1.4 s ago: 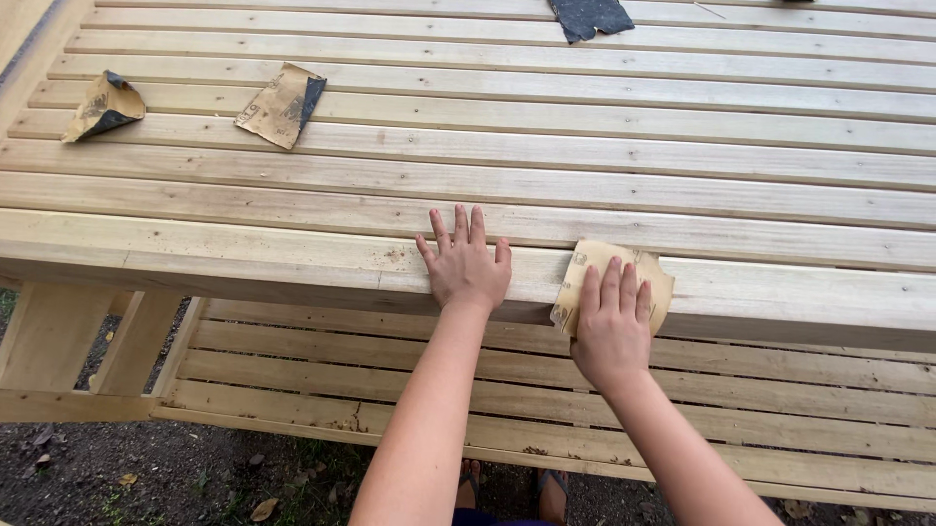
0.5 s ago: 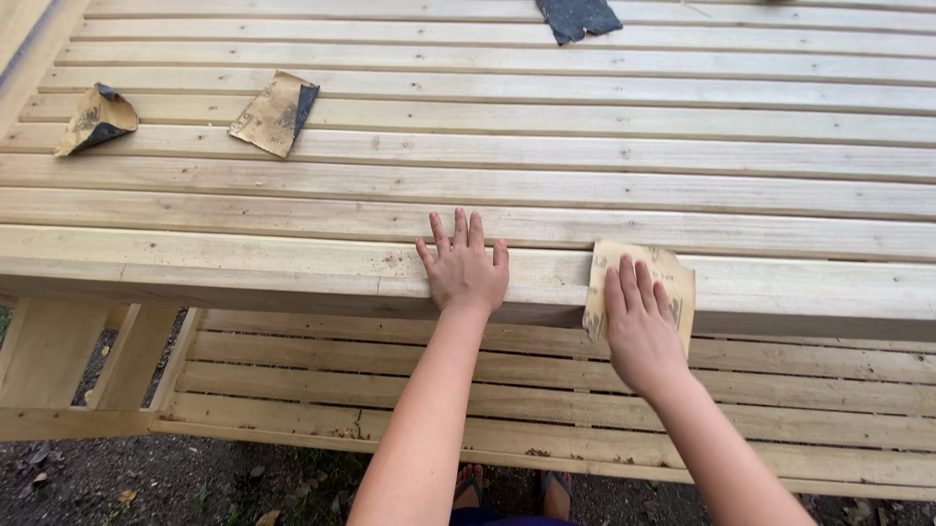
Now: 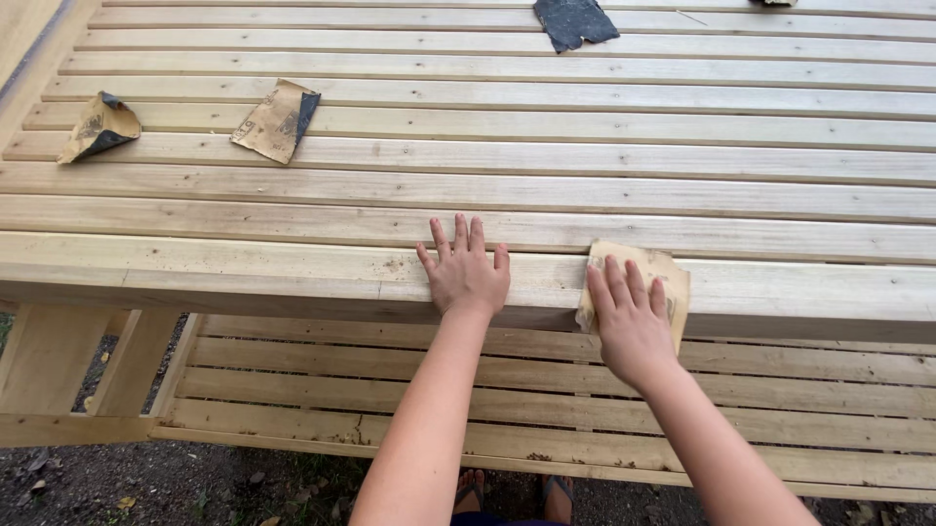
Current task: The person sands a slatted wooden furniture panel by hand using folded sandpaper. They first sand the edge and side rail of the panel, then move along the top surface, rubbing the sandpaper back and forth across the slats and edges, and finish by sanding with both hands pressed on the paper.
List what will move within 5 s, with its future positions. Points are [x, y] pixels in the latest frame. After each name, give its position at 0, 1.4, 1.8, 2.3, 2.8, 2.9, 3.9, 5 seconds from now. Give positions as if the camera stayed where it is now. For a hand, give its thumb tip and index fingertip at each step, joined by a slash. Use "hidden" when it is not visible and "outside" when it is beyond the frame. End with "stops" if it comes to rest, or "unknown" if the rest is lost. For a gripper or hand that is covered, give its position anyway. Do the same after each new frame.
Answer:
tan sandpaper sheet with black grit side: [635, 294] [697, 289] [659, 286] [559, 284] [571, 294] [558, 277] [510, 277] [465, 275]
left hand: [500, 245]/[472, 215] [498, 247]/[470, 217] [497, 246]/[470, 216] [498, 250]/[474, 215] [403, 247]/[375, 218] [402, 245]/[374, 216] [411, 247]/[385, 217] [387, 239]/[361, 208]
right hand: [616, 314]/[592, 257] [668, 312]/[658, 253] [642, 319]/[612, 271] [563, 321]/[526, 271] [560, 309]/[543, 257] [558, 307]/[539, 259] [508, 314]/[483, 266] [461, 314]/[434, 264]

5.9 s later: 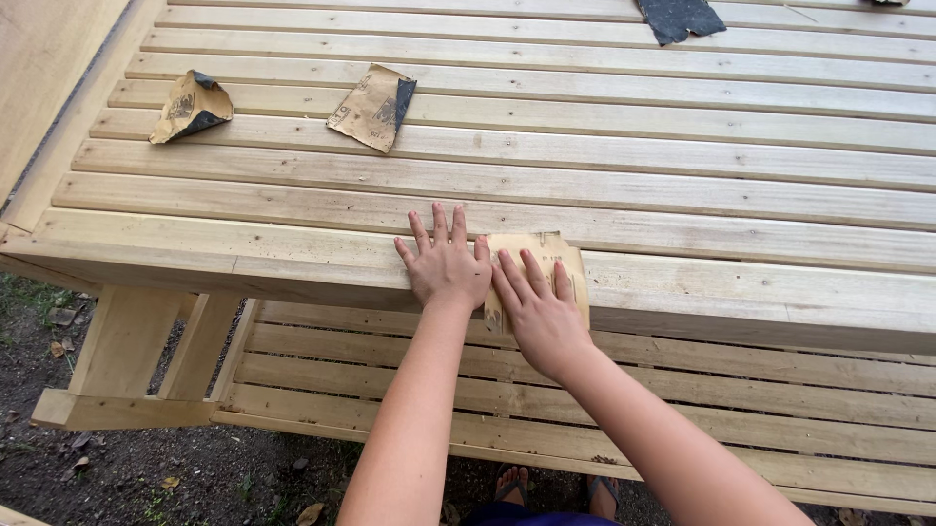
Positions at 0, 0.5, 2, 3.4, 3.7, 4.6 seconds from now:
tan sandpaper sheet with black grit side: [534, 282] [542, 291] [555, 292] [583, 267] [534, 262] [628, 270]
right hand: [527, 322]/[499, 268] [524, 321]/[497, 268] [549, 321]/[506, 270] [586, 270]/[593, 281] [554, 273]/[559, 274] [636, 287]/[632, 280]

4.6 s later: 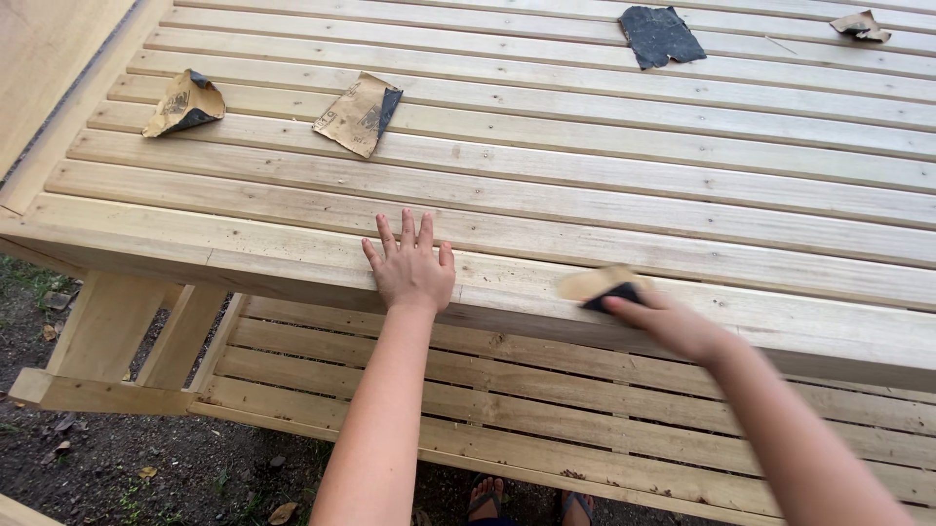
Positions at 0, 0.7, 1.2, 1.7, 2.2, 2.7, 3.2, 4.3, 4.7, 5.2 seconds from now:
tan sandpaper sheet with black grit side: [603, 288] [679, 299] [738, 315] [718, 311] [526, 290] [616, 311] [587, 301] [537, 301] [612, 312] [520, 296]
left hand: [444, 245]/[425, 211] [546, 284]/[537, 256] [540, 293]/[530, 293] [449, 264]/[443, 245] [449, 262]/[443, 228] [461, 275]/[459, 236] [456, 259]/[441, 223] [465, 264]/[456, 231] [461, 263]/[451, 225] [459, 260]/[451, 222]
right hand: [608, 305]/[608, 298] [682, 316]/[677, 323] [739, 325]/[699, 306] [658, 343]/[680, 323] [477, 312]/[504, 290] [594, 343]/[614, 326] [564, 333]/[586, 318] [516, 322]/[536, 320] [583, 335]/[607, 330] [505, 318]/[527, 312]

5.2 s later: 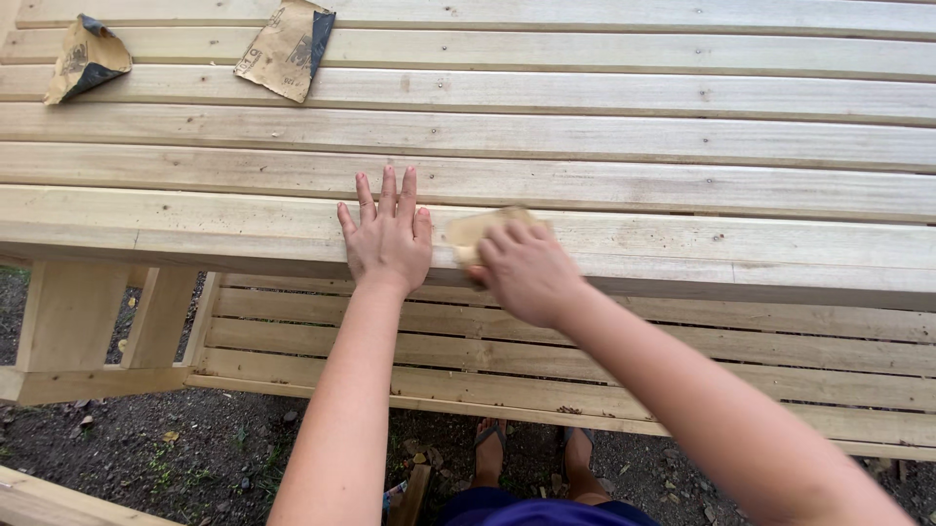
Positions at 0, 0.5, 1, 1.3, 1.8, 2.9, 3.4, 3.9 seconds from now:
tan sandpaper sheet with black grit side: [494, 241] [507, 242] [569, 247] [486, 240] [479, 241] [518, 243] [585, 251] [587, 244]
right hand: [479, 267]/[504, 257] [499, 272]/[520, 261] [542, 285]/[544, 246] [469, 273]/[474, 241] [445, 271]/[465, 245] [491, 279]/[520, 257] [559, 293]/[591, 277] [565, 286]/[595, 261]

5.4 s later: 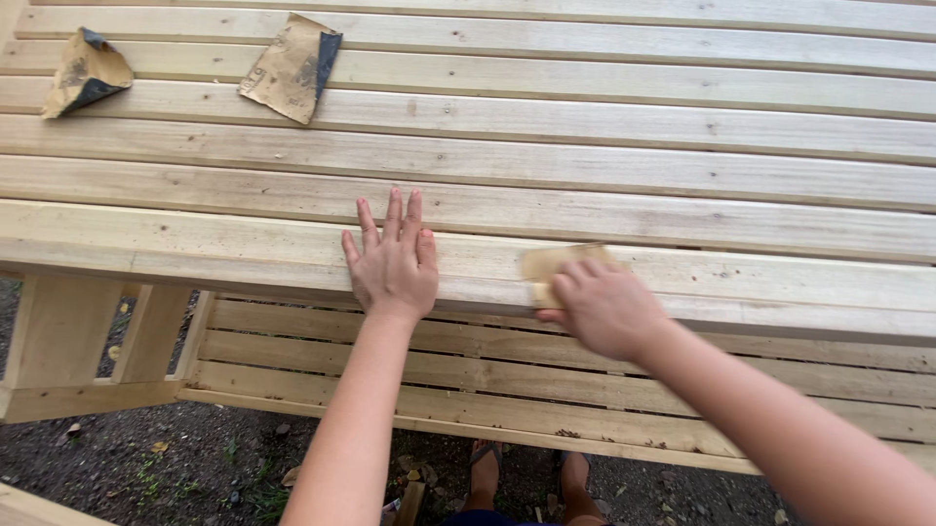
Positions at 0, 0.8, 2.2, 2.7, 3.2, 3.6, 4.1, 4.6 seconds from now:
tan sandpaper sheet with black grit side: [572, 275] [665, 281] [471, 257] [767, 219] [754, 248] [600, 234] [573, 229] [703, 233]
left hand: [428, 229]/[417, 191] [426, 230]/[415, 189] [426, 229]/[411, 185] [637, 231]/[616, 165] [595, 266]/[555, 174] [471, 211]/[435, 174] [441, 214]/[399, 185] [450, 220]/[418, 185]
right hand: [544, 315]/[579, 300] [636, 319]/[668, 304] [428, 295]/[444, 267] [790, 214]/[778, 217] [753, 266]/[696, 268] [593, 269]/[552, 239] [551, 281]/[513, 271] [653, 287]/[608, 267]

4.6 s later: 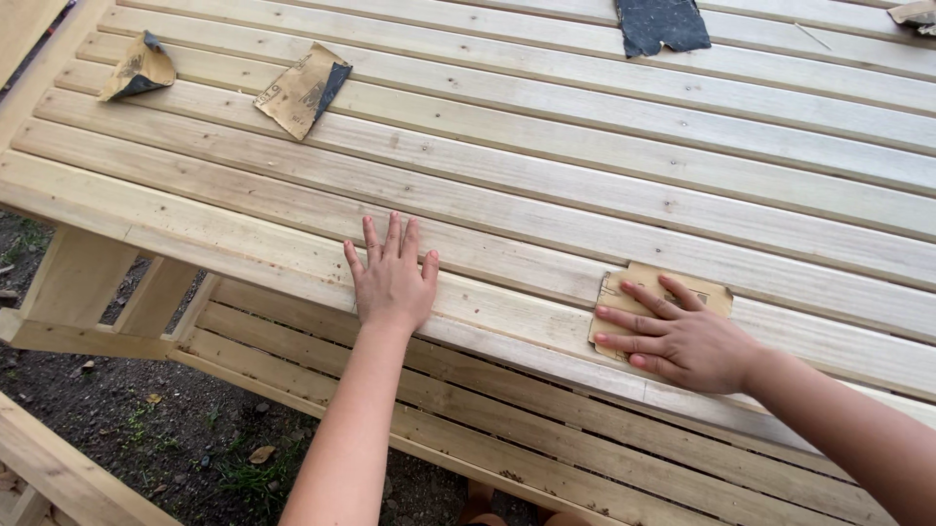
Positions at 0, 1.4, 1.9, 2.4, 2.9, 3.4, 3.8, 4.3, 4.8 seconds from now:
tan sandpaper sheet with black grit side: [660, 317] [629, 332] [515, 293] [525, 297] [651, 327] [505, 288] [568, 306] [613, 316] [441, 265]
left hand: [432, 254]/[411, 216] [456, 264]/[434, 230] [463, 262]/[437, 222] [467, 261]/[444, 223] [413, 265]/[392, 224] [412, 261]/[386, 221] [419, 263]/[394, 225] [413, 255]/[386, 218] [416, 260]/[393, 224]
right hand: [602, 360]/[564, 331] [580, 370]/[542, 349] [483, 346]/[457, 325] [491, 347]/[464, 333] [601, 367]/[562, 341] [472, 331]/[445, 307] [531, 345]/[495, 320] [569, 354]/[535, 327] [402, 307]/[384, 276]

